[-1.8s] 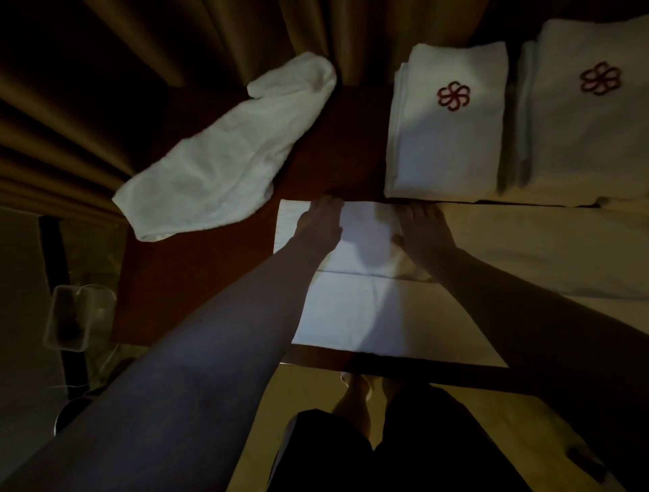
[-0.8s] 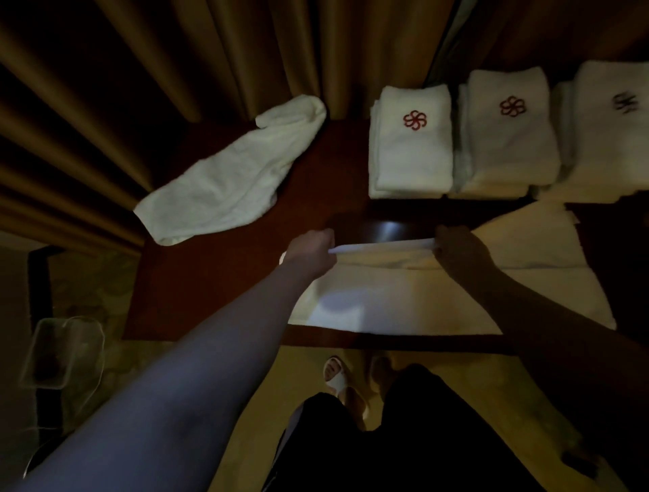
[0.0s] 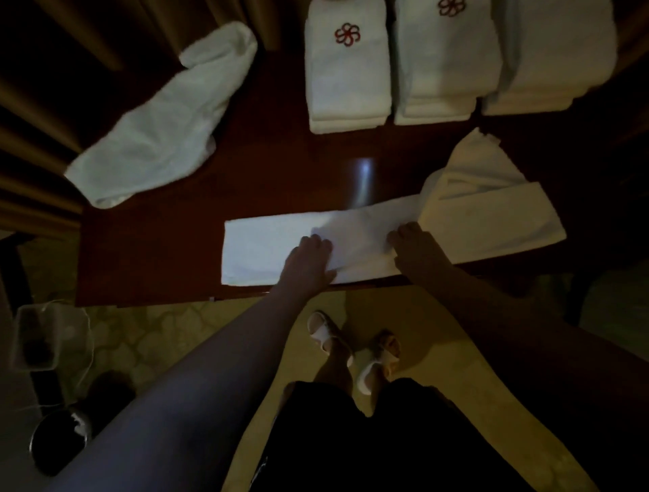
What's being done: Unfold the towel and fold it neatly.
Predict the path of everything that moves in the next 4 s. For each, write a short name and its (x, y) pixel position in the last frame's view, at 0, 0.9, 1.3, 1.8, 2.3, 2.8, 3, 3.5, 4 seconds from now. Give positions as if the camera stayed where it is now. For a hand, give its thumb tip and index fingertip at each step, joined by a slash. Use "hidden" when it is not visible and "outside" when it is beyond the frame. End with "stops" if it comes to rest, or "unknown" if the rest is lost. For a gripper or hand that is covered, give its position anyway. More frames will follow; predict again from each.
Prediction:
white towel with red flower: (385, 235) (406, 223) (404, 237) (412, 240) (403, 236) (408, 223) (410, 224) (410, 230) (414, 230)
left hand: (334, 272)/(325, 248) (394, 230)/(387, 218) (455, 227)/(446, 217) (456, 225)/(438, 232) (469, 202)/(450, 193) (454, 184)/(445, 179) (464, 192)/(457, 178) (454, 244)/(449, 226) (463, 250)/(456, 242)
right hand: (407, 253)/(400, 242) (504, 224)/(506, 212) (519, 231)/(514, 219) (525, 226)/(531, 226) (537, 180)/(558, 177) (582, 185)/(588, 190) (577, 199)/(600, 201) (576, 206)/(579, 213) (573, 219)/(576, 232)

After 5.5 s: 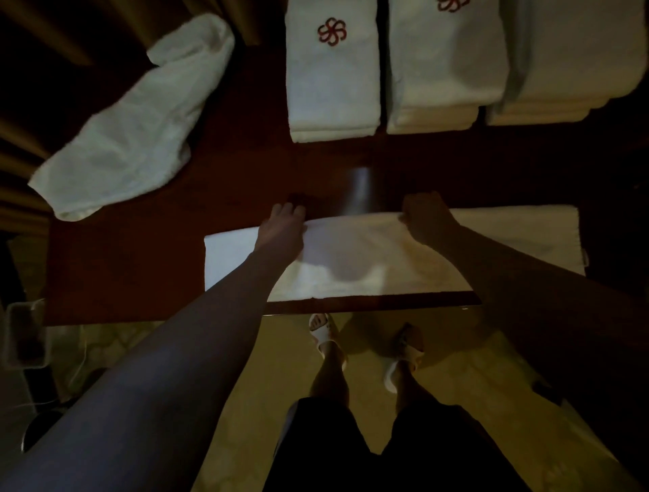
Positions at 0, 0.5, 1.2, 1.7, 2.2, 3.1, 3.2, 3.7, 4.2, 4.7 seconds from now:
white towel with red flower: (390, 254) (392, 254) (393, 253) (364, 249) (352, 249) (421, 241) (420, 242) (414, 239) (408, 237) (396, 228)
left hand: (301, 226)/(300, 213) (300, 249)/(289, 220) (228, 253)/(206, 258) (202, 246)/(200, 245) (215, 202)/(228, 218) (311, 233)/(293, 228) (315, 232)/(297, 228) (301, 230)/(295, 226) (302, 228)/(289, 229) (303, 205)/(298, 212)
right hand: (401, 212)/(406, 204) (352, 265)/(352, 225) (291, 244)/(303, 234) (277, 238)/(267, 246) (213, 186)/(215, 205) (401, 222)/(408, 221) (400, 220)/(407, 220) (397, 231)/(411, 214) (373, 249)/(390, 227) (330, 209)/(337, 208)

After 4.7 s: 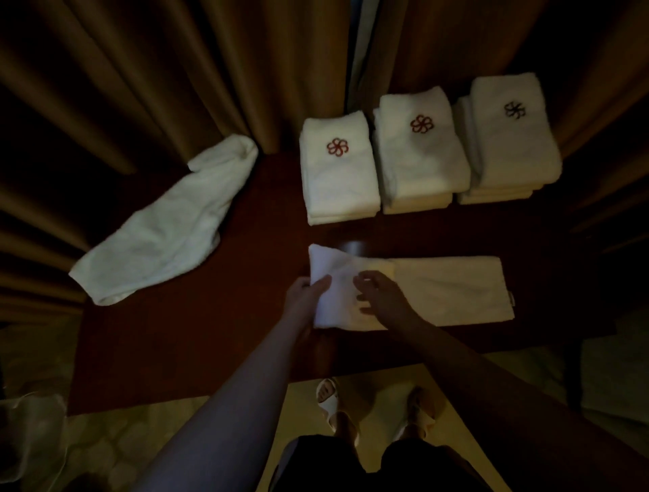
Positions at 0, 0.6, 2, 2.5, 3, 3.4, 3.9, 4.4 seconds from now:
white towel with red flower: (408, 290) (439, 283) (453, 269) (444, 248) (375, 235) (361, 212) (345, 161) (340, 167)
left hand: (329, 276)/(323, 282) (395, 269)/(403, 280) (455, 257)/(438, 247) (458, 275)/(445, 259) (342, 200)/(358, 215) (334, 187)/(331, 181) (327, 137)/(306, 128) (321, 149)/(301, 140)
right hand: (353, 278)/(356, 277) (448, 265)/(447, 265) (511, 246)/(504, 265) (455, 223)/(442, 234) (392, 219)/(385, 205) (380, 172)/(392, 165) (355, 124)/(367, 117) (358, 156)/(376, 127)

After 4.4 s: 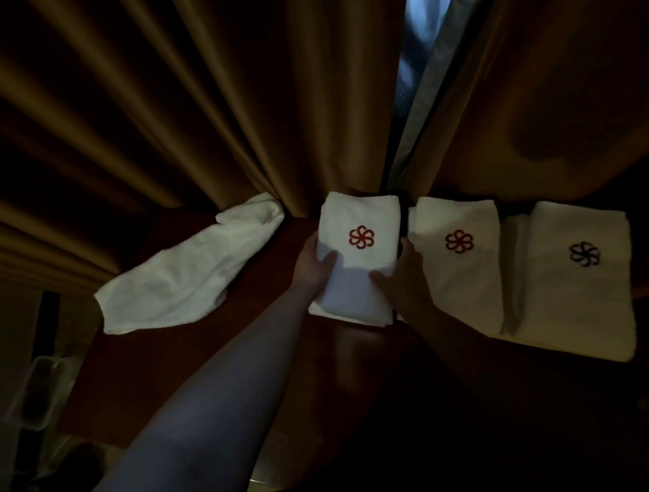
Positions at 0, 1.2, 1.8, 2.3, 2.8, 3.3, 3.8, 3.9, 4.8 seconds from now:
white towel with red flower: (191, 274) (191, 274) (188, 271) (173, 285) (168, 268) (160, 261) (163, 274) (167, 287) (193, 409)
left hand: (333, 249)/(318, 231) (160, 314)/(168, 307) (159, 322)/(164, 320) (138, 289)/(149, 296) (139, 262)/(149, 259) (117, 228)/(110, 219) (58, 216)/(60, 222) (47, 221)/(56, 230) outside
right hand: (371, 268)/(402, 236) (204, 303)/(210, 294) (208, 300)/(215, 296) (179, 300)/(182, 289) (164, 254)/(166, 255) (174, 232)/(180, 231) (195, 249)/(188, 256) (205, 257)/(192, 262) (272, 409)/(291, 390)

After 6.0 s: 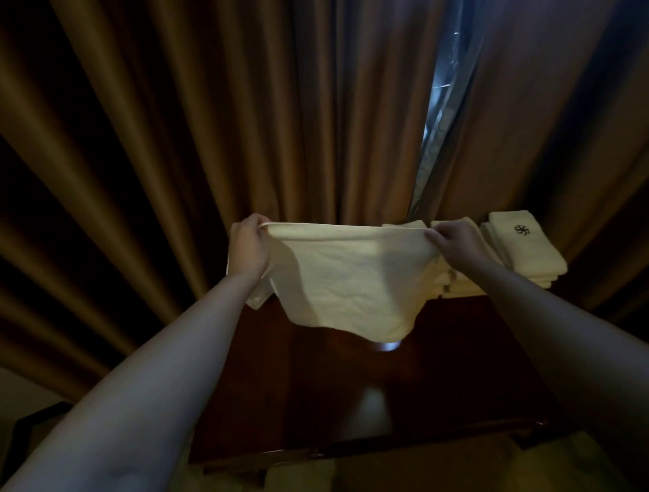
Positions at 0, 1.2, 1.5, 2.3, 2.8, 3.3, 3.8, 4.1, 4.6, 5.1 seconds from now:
white towel with red flower: (345, 279) (356, 372) (357, 369) (345, 368) (360, 365) (371, 361) (371, 361) (370, 364) (355, 354) (320, 357)
left hand: (259, 228)/(272, 225) (279, 316)/(282, 308) (308, 314)/(301, 301) (396, 361)/(394, 344) (402, 360)/(390, 343) (415, 360)/(398, 336) (374, 358)/(366, 339) (336, 366)/(326, 349) (268, 357)/(259, 352) (248, 370)/(248, 341)
right hand: (427, 230)/(427, 238) (413, 304)/(418, 311) (414, 308)/(400, 299) (444, 344)/(451, 351) (456, 334)/(460, 341) (468, 336)/(469, 343) (425, 352)/(436, 333) (386, 359)/(390, 353) (296, 334)/(296, 339) (264, 304)/(261, 313)

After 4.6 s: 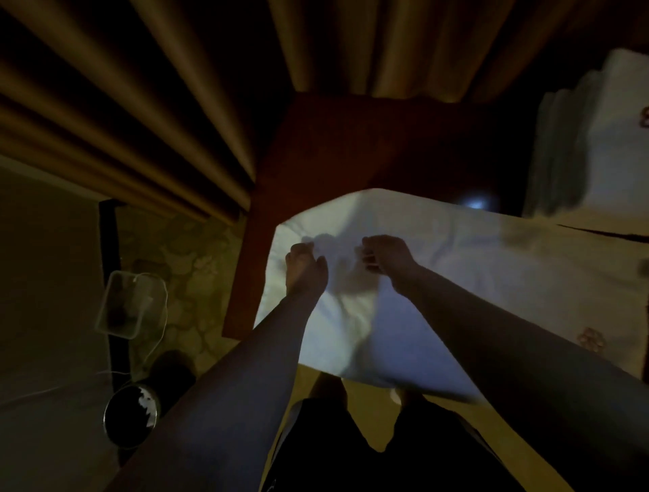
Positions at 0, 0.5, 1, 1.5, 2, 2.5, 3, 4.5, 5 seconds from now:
white towel with red flower: (446, 294) (392, 287) (413, 295) (436, 303) (419, 314) (422, 313) (424, 305) (430, 306) (460, 315)
left hand: (318, 255)/(308, 241) (290, 262)/(295, 224) (288, 277)/(272, 244) (280, 332)/(249, 325) (249, 334)/(234, 328) (323, 371)/(331, 354) (339, 364)/(352, 326) (400, 348)/(402, 337) (456, 365)/(448, 363)
right hand: (363, 241)/(362, 246) (324, 178)/(317, 188) (341, 233)/(338, 244) (336, 330)/(349, 313) (328, 354)/(336, 326) (415, 377)/(428, 366) (442, 372)/(475, 350) (580, 407)/(579, 394) (598, 419)/(593, 407)

